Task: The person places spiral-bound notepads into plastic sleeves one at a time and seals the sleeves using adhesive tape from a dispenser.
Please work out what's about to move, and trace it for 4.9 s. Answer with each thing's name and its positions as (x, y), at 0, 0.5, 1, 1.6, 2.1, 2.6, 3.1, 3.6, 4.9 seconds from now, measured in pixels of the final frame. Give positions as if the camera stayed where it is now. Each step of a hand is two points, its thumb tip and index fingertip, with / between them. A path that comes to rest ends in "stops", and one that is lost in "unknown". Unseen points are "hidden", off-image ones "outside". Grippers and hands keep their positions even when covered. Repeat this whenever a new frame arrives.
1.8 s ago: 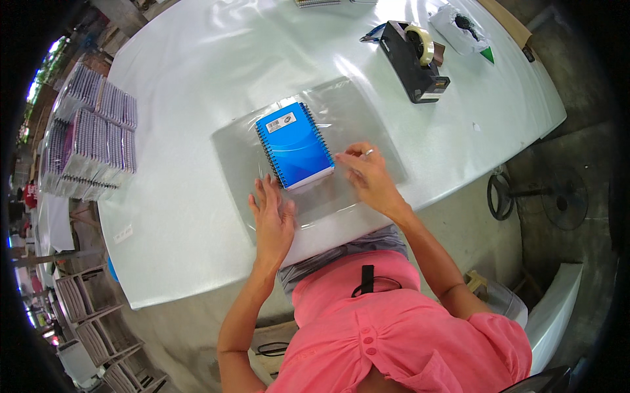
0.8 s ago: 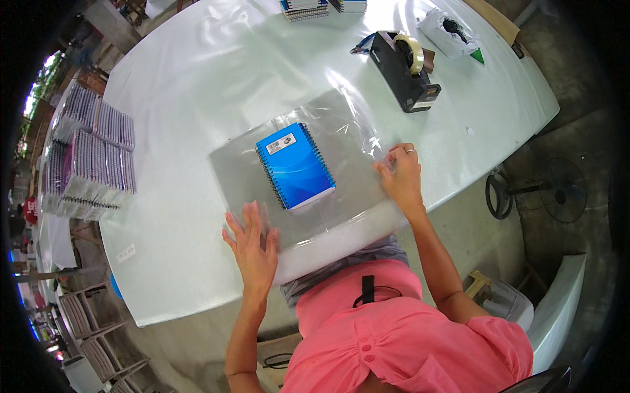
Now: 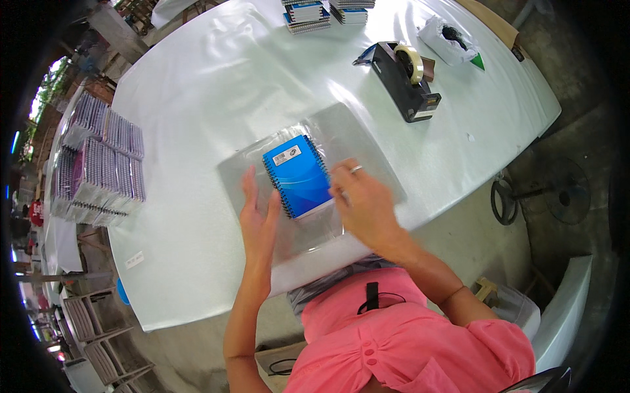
clear plastic wrapping sheet: (299, 187) (298, 183) (297, 186) (290, 191) (298, 184) (303, 183) (307, 180) (311, 180) hidden
left hand: (278, 194)/(249, 168) (295, 174)/(263, 161) (268, 189)/(246, 173) (264, 239)/(236, 221) (310, 259)/(314, 228) (272, 161)/(293, 128) (280, 182)/(303, 164) (294, 178)/(315, 157) unknown
right hand: (339, 193)/(340, 181) (331, 222)/(325, 211) (319, 201)/(310, 191) (314, 211)/(310, 193) (284, 211)/(296, 197) (299, 197)/(303, 196) (335, 179)/(314, 175) (342, 188)/(315, 188) (440, 88)/(445, 94)

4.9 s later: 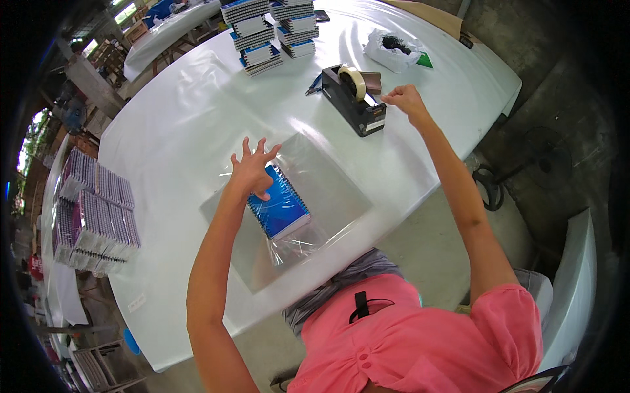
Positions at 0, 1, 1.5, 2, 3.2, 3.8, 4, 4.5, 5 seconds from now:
stack of blue spiral notepads: hidden (274, 204) (273, 205) (280, 202) (277, 203) (270, 213) (267, 215) stops
clear plastic wrapping sheet: hidden (278, 211) (277, 210) (284, 209) (279, 207) (267, 208) stops
strip of clear tape: hidden hidden (377, 111) (371, 126) hidden hidden hidden hidden hidden
right hand: (381, 99)/(388, 103) (389, 99)/(392, 101) (374, 99)/(371, 102) (371, 128)/(377, 124) (275, 206)/(295, 184) (281, 228)/(280, 167) (283, 233)/(272, 171) (298, 222)/(288, 167) (291, 235)/(273, 203)

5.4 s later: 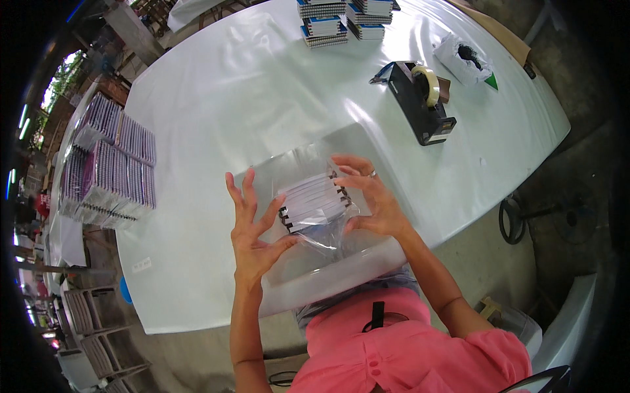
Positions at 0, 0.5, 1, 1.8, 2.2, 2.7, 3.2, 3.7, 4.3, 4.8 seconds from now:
strip of clear tape: hidden hidden hidden hidden hidden hidden hidden (440, 110) (447, 145) (318, 221)
left hand: (310, 242)/(287, 196) (307, 227)/(295, 189) (310, 233)/(292, 199) (300, 208)/(300, 186) (301, 197)/(298, 163) (295, 207)/(303, 179) (297, 230)/(309, 187) (296, 228)/(311, 184) (302, 227)/(317, 185) (305, 225)/(316, 183)
right hand: (344, 232)/(336, 191) (324, 230)/(325, 207) (332, 230)/(328, 203) (318, 200)/(322, 192) (318, 192)/(312, 173) (325, 194)/(306, 184) (375, 159)/(354, 153) (442, 106)/(439, 109) (444, 147)/(447, 149) (316, 225)/(325, 238)

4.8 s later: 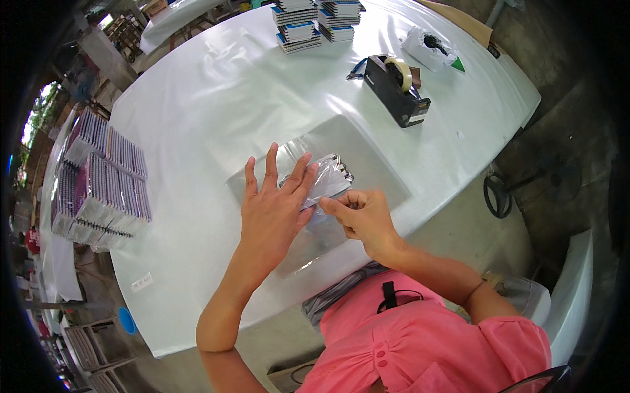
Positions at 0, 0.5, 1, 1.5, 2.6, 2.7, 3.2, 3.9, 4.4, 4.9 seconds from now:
stack of blue spiral notepads: (320, 183) (317, 186) (306, 188) (321, 176) (350, 177) (359, 177) (359, 177) (331, 184) stops
clear plastic wrapping sheet: (320, 184) (317, 187) (309, 192) (319, 177) (345, 180) (352, 180) (352, 180) (330, 185) stops
left hand: (308, 208)/(315, 164) (324, 192)/(310, 144) (281, 119)/(245, 92) (206, 181)/(184, 167) (276, 167)/(275, 129) (274, 161)/(273, 128) (257, 156)/(239, 128) (320, 226)/(322, 184) (320, 217)/(318, 185) (320, 209)/(319, 183)
right hand: (320, 202)/(329, 215) (322, 201)/(330, 218) (289, 249)/(283, 242) (339, 203)/(322, 152) (366, 153)/(367, 157) (371, 151)/(373, 155) (342, 190)/(339, 182) (402, 179)/(394, 152) (355, 201)/(344, 181) (360, 193)/(354, 166)

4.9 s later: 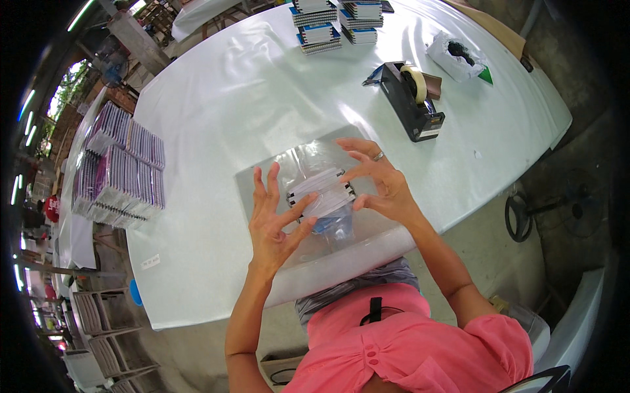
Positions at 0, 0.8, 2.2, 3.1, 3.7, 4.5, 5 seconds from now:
left hand: (311, 220)/(311, 195) (311, 223)/(304, 199) (320, 228)/(317, 198) (308, 217)/(309, 196) (311, 198)/(309, 174) (311, 233)/(321, 177) (310, 231)/(328, 189)
right hand: (347, 212)/(343, 185) (355, 216)/(349, 183) (338, 230)/(338, 206) (330, 203)/(331, 195) (327, 194)/(319, 175) (333, 203)/(318, 190) (344, 221)/(327, 209)

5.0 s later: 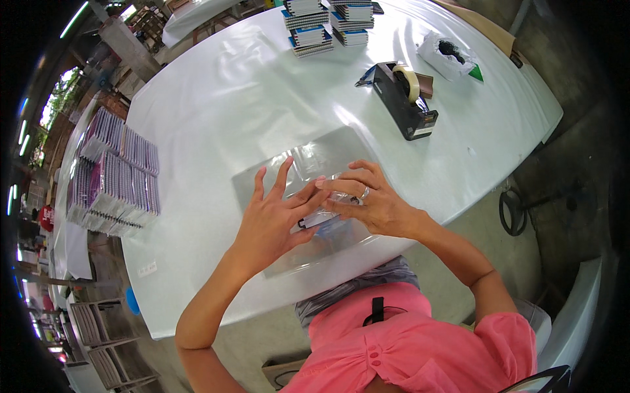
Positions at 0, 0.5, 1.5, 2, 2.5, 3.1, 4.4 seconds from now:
stack of blue spiral notepads: (323, 209) (325, 204) (325, 204) (328, 201) (330, 203) (107, 163) (88, 176)
clear plastic wrapping sheet: (323, 209) (325, 204) (325, 204) (328, 201) (330, 203) (107, 163) (88, 176)
strip of clear tape: hidden (422, 107) (334, 205) (337, 218) hidden hidden hidden
left hand: (310, 232)/(327, 189) (308, 230)/(330, 193) (311, 228)/(331, 191) (322, 215)/(330, 171) (346, 221)/(341, 145) (121, 194)/(107, 139) (97, 195)/(90, 162)
right hand: (344, 220)/(326, 210) (423, 104)/(425, 106) (339, 206)/(343, 222) (337, 214)/(340, 231) (337, 234)/(344, 228) (346, 247)/(350, 245) (346, 246)/(347, 244)

